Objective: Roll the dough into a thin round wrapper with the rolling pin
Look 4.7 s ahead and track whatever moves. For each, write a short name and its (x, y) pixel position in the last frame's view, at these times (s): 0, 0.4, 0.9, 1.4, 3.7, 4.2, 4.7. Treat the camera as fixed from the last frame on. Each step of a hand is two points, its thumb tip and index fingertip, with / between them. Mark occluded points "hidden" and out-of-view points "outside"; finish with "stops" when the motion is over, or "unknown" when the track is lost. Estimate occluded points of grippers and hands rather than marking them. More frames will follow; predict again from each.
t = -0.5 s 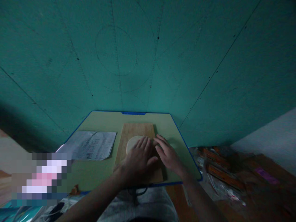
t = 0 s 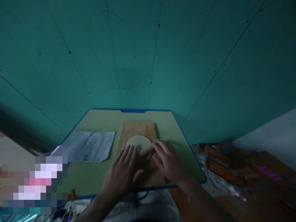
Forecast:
wooden rolling pin: (138, 157) (133, 152) (135, 144) (134, 151) (133, 150) (136, 139) (135, 151)
left hand: (141, 172)/(138, 151) (129, 148)/(126, 139) (130, 127)/(128, 129) (132, 145)/(130, 140) (121, 173)/(122, 155) (130, 130)/(126, 127) (131, 160)/(128, 143)
right hand: (152, 156)/(151, 146) (144, 147)/(145, 137) (142, 132)/(147, 126) (146, 149)/(148, 138) (147, 153)/(147, 141) (145, 128)/(146, 124) (148, 152)/(148, 142)

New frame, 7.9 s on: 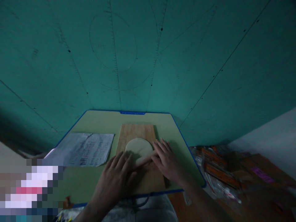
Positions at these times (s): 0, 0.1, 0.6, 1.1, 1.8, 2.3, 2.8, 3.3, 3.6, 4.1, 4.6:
wooden rolling pin: (139, 163) (137, 158) (137, 161) (131, 152) (125, 157) (139, 155) (129, 152) (133, 141) (133, 159) (134, 155) (134, 151)
left hand: (135, 172)/(134, 157) (130, 156)/(128, 146) (132, 168)/(131, 157) (120, 157)/(121, 145) (122, 180)/(124, 163) (125, 180)/(138, 160) (119, 158)/(119, 149) (127, 132)/(124, 129) (126, 174)/(124, 157) (127, 163)/(124, 150) (131, 149)/(127, 139)
right hand: (152, 158)/(152, 144) (146, 146)/(148, 137) (150, 153)/(150, 141) (128, 127)/(129, 124) (110, 133)/(111, 132) (141, 139)/(142, 132) (136, 146)/(137, 138) (142, 134)/(142, 131) (148, 173)/(149, 153) (151, 157)/(147, 145) (149, 151)/(149, 140)

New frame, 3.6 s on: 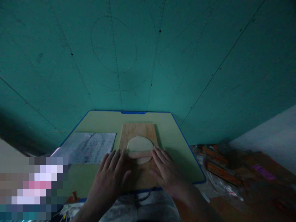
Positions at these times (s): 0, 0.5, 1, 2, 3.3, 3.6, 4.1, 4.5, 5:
wooden rolling pin: (135, 155) (135, 152) (135, 148) (135, 150) (128, 154) (149, 152) (138, 149) (141, 151) (143, 156)
left hand: (129, 170)/(126, 154) (129, 160)/(126, 147) (132, 147)/(128, 137) (135, 136)/(137, 131) (140, 138)/(141, 130) (161, 145)/(157, 133) (146, 147)/(143, 136) (147, 155)/(147, 142) (139, 176)/(142, 158)
right hand: (150, 169)/(150, 150) (152, 154)/(148, 142) (150, 148)/(150, 138) (134, 173)/(134, 153) (112, 185)/(109, 169) (158, 180)/(151, 180) (164, 156)/(158, 158) (147, 140)/(144, 134) (150, 150)/(148, 140)

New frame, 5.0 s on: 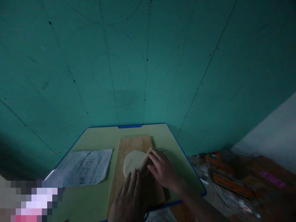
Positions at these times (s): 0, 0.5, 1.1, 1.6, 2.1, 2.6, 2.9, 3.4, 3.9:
wooden rolling pin: (141, 171) (127, 169) (126, 160) (132, 162) (133, 173) (133, 148) (134, 163) (133, 151) (132, 163)
left hand: (137, 195)/(139, 173) (118, 190)/(124, 170) (120, 158)/(119, 151) (131, 165)/(129, 152) (130, 190)/(127, 168) unknown
right hand: (147, 164)/(145, 153) (130, 155)/(129, 149) (131, 149)/(132, 148) (140, 152)/(140, 148) (145, 177)/(146, 159) (139, 137)/(142, 134) (145, 170)/(145, 155) (140, 142)/(142, 138) (145, 166)/(145, 154)

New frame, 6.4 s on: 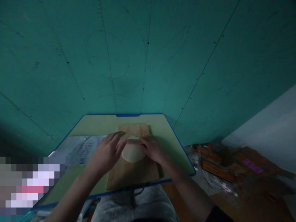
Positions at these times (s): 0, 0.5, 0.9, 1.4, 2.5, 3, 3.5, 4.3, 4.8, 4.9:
wooden rolling pin: (127, 141) (131, 145) (126, 151) (138, 149) (137, 154) (126, 148) (125, 147) (126, 146) (129, 144) (130, 140)
left hand: (125, 141)/(124, 134) (129, 141)/(128, 136) (120, 138)/(123, 137) (140, 132)/(141, 128) (147, 137)/(143, 129) (136, 141)/(139, 132) (130, 142)/(134, 134) (124, 147)/(124, 140) (129, 142)/(125, 135) (128, 135)/(124, 133)
right hand: (140, 145)/(139, 141) (140, 132)/(140, 130) (123, 166)/(123, 146) (131, 168)/(134, 145) (123, 185)/(120, 163) (159, 160)/(154, 158) (164, 156)/(159, 152) (135, 136)/(134, 136) (136, 140)/(139, 132) (135, 135)/(138, 130)

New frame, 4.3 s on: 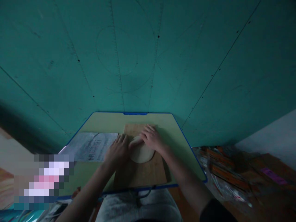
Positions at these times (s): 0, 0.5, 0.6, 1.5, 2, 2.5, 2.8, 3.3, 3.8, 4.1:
wooden rolling pin: (132, 145) (135, 143) (136, 139) (136, 145) (136, 139) (137, 151) (138, 139) (137, 149) (136, 154) (144, 146)
left hand: (130, 145)/(130, 138) (136, 141)/(132, 133) (135, 134)/(130, 131) (135, 144)/(132, 138) (136, 134)/(131, 130) (134, 163)/(132, 147) (137, 135)/(134, 134) (134, 155)/(132, 142) (129, 167)/(128, 150) (145, 142)/(143, 134)
right hand: (141, 135)/(141, 135) (143, 139)/(146, 131) (142, 134)/(144, 129) (143, 144)/(145, 135) (142, 130)/(144, 127) (148, 153)/(148, 143) (146, 132)/(146, 129) (148, 150)/(148, 140) (150, 172)/(147, 154) (154, 151)/(154, 139)

